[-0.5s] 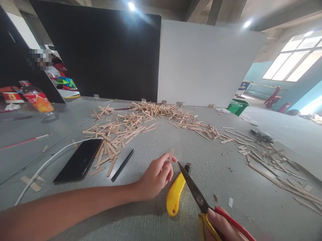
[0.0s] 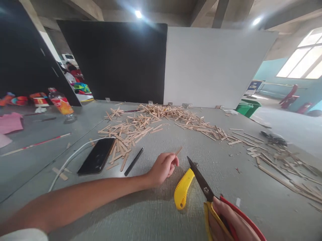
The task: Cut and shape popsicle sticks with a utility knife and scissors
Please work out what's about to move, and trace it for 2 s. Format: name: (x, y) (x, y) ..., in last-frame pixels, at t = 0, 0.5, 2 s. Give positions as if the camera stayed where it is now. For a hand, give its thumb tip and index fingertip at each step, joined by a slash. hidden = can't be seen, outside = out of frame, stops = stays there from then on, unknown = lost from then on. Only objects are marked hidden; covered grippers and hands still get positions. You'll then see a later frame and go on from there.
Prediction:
left hand: (177, 153)/(177, 166) (180, 156)/(181, 155) (178, 153)/(178, 152)

